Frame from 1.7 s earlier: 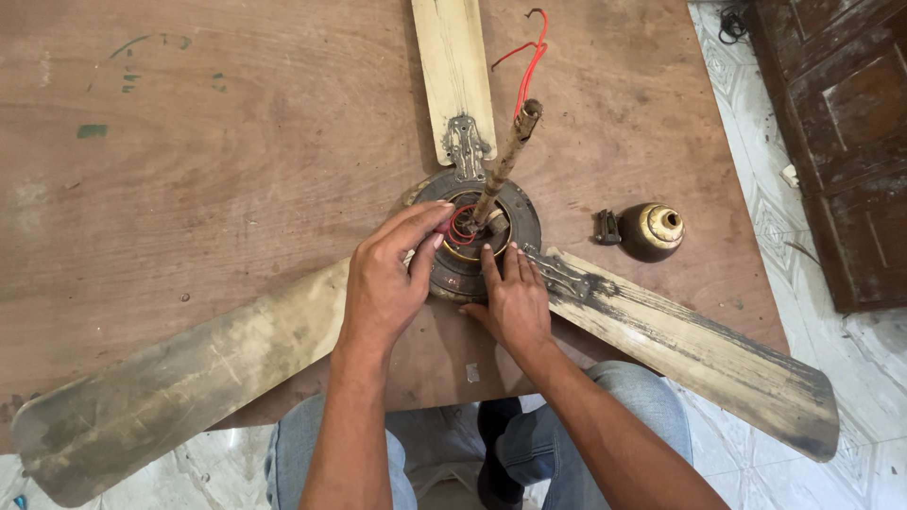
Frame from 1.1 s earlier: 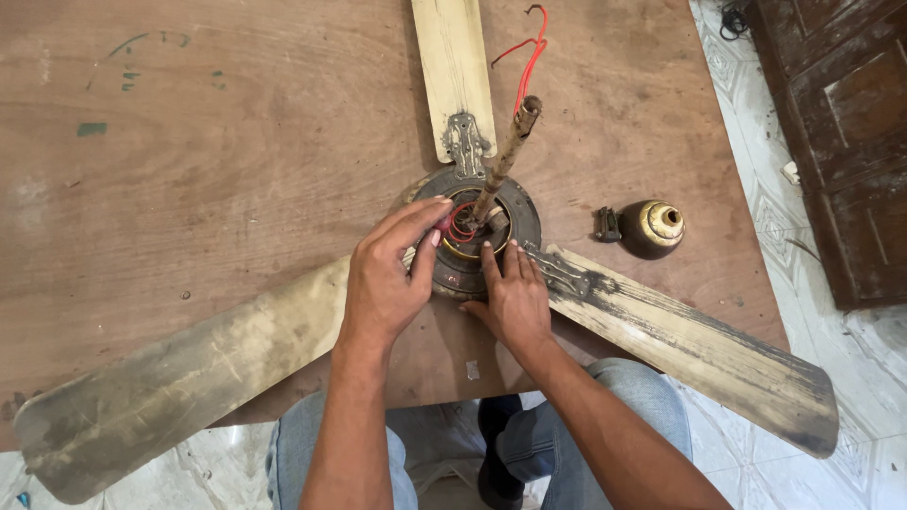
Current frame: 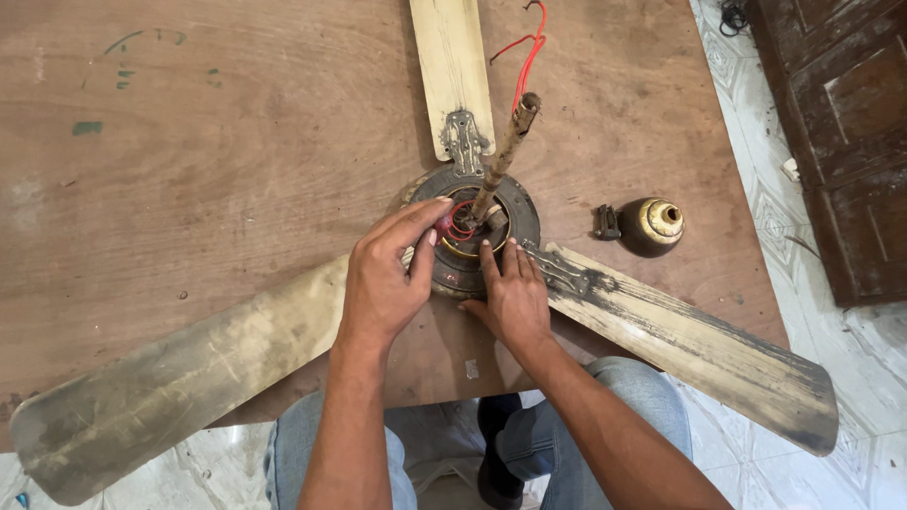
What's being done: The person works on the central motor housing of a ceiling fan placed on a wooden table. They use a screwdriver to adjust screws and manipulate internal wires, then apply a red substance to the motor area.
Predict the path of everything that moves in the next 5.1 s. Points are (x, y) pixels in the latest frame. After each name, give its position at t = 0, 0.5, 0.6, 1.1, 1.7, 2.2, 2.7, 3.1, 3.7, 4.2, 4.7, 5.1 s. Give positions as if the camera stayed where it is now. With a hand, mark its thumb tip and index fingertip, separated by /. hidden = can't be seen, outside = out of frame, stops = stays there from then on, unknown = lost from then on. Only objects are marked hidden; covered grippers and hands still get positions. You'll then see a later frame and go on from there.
red-handled screwdriver: (442, 224) (443, 224) (438, 223) (441, 223) (440, 224) (443, 228) (446, 229) (439, 226) (437, 224) (427, 226) (399, 219) (368, 216)
left hand: (434, 233)/(445, 200) (441, 235)/(439, 206) (441, 234)/(435, 205) (438, 235)/(442, 204) (439, 233)/(439, 208) (445, 239)/(447, 207) (445, 241)/(448, 207) (446, 235)/(436, 208) (440, 236)/(441, 195) (438, 237)/(426, 203) (415, 226)/(396, 197) (391, 222)/(367, 195)
right hand: (465, 307)/(487, 240) (465, 308)/(488, 240) (465, 308)/(488, 240) (464, 307)/(488, 241) (464, 307)/(488, 241) (464, 307)/(487, 240) (464, 308)/(487, 240) (463, 308)/(487, 240) (462, 308)/(487, 240) (462, 308)/(487, 241) (462, 302)/(488, 245) (434, 284)/(434, 267)

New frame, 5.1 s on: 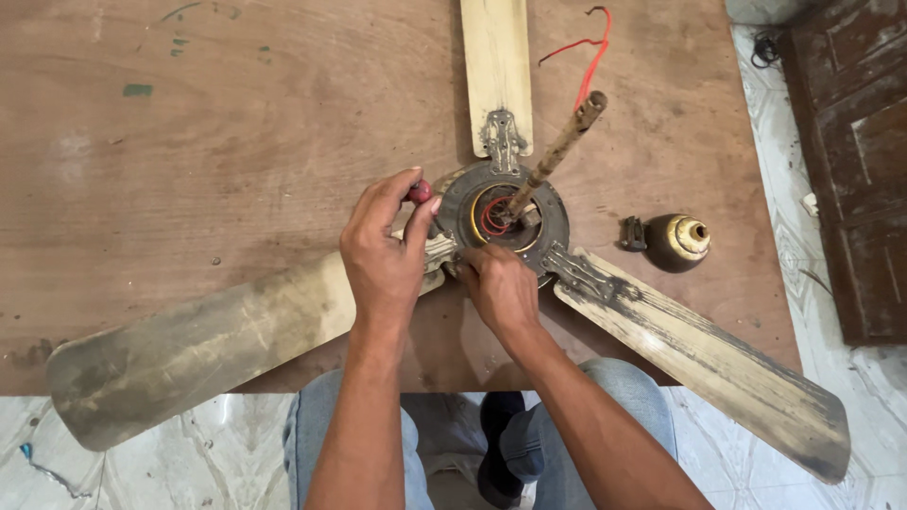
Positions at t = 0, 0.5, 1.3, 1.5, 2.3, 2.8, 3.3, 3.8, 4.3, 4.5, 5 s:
red-handled screwdriver: (419, 191) (384, 186) (475, 292) (515, 318) (521, 355) (534, 382) (607, 466) stops
small metal screw: hidden hidden (528, 219) (538, 239) (526, 265) (523, 274) (516, 291) (503, 301) (507, 328) (512, 336) (525, 331)
left hand: (435, 202)/(416, 173) (438, 203)/(420, 173) (431, 244)/(418, 235) (448, 283)/(440, 276) (450, 334)/(447, 316) (468, 328)/(455, 302) (513, 301)/(514, 286) (495, 305)/(500, 299) (500, 327)/(511, 320) (503, 335)/(515, 329) (513, 333)/(522, 331)
right hand: (461, 271)/(462, 255) (459, 264)/(462, 250) (545, 230)/(537, 220) (551, 245)/(543, 234) (536, 275)/(530, 260) (528, 282)/(519, 274) (523, 290)/(516, 300) (512, 308)/(505, 302) (515, 334)/(509, 313) (520, 347)/(512, 329) (533, 345)/(523, 321)

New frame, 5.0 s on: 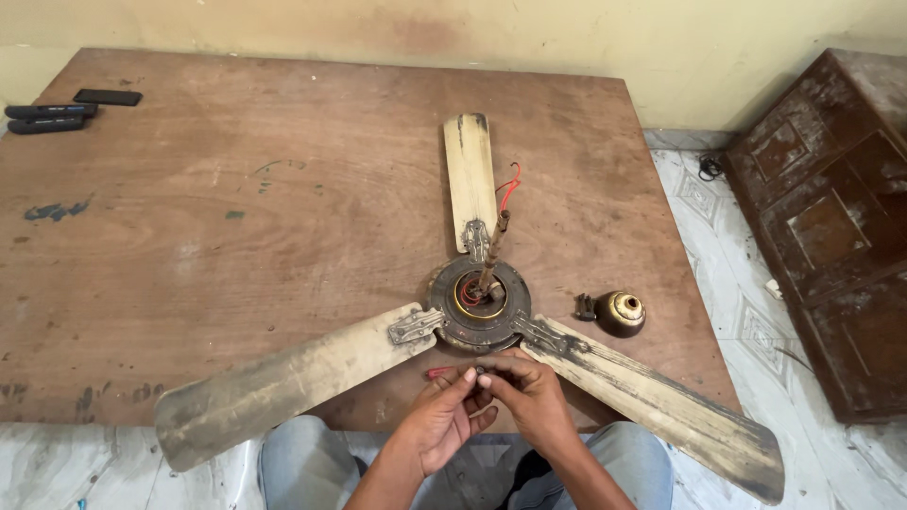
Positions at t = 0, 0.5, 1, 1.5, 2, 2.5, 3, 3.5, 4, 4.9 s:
small metal screw: (479, 371) (478, 350) (486, 382) (474, 362) (475, 353) (477, 343) (479, 341) (481, 341) (491, 314) (481, 294)
left hand: (470, 373)/(478, 373) (470, 350)/(480, 351) (478, 380)/(487, 382) (462, 360)/(474, 361) (469, 351)/(476, 353) (470, 341)/(477, 346) (471, 341)/(479, 347) (474, 339)/(480, 341) (481, 316)/(484, 304) (472, 290)/(480, 295)
right hand: (484, 381)/(477, 364) (482, 358)/(473, 345) (490, 393)/(482, 378) (481, 370)/(475, 358) (479, 359)/(472, 346) (483, 350)/(477, 335) (483, 349)/(478, 332) (484, 346)/(478, 334) (503, 313)/(492, 305) (484, 301)/(481, 288)

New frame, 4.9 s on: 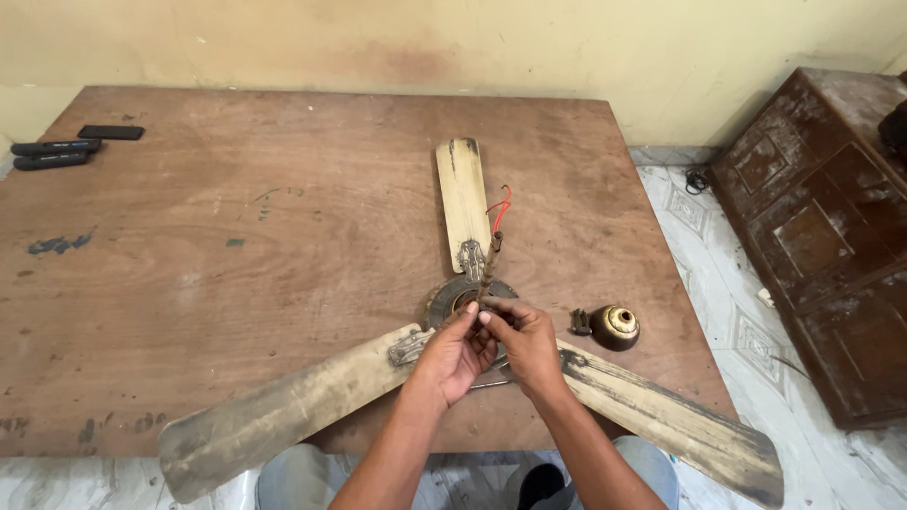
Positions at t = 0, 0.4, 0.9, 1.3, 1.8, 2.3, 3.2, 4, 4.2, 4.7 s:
small metal screw: (479, 309) (480, 312) (481, 311) (481, 314) (481, 315) (491, 314) (479, 320) (478, 327) (480, 328) (493, 326)
left hand: (471, 305)/(478, 310) (472, 310)/(480, 322) (472, 311)/(480, 322) (471, 310)/(481, 322) (475, 316)/(479, 316) (488, 321)/(486, 309) (472, 318)/(482, 321) (472, 324)/(479, 328) (473, 326)/(477, 328) (490, 331)/(488, 321)
right hand: (482, 316)/(479, 303) (485, 317)/(479, 308) (487, 319)/(481, 308) (486, 320)/(480, 308) (486, 320)/(482, 308) (499, 312)/(493, 321) (485, 327)/(482, 313) (482, 333)/(479, 323) (484, 334)/(480, 325) (500, 327)/(493, 335)

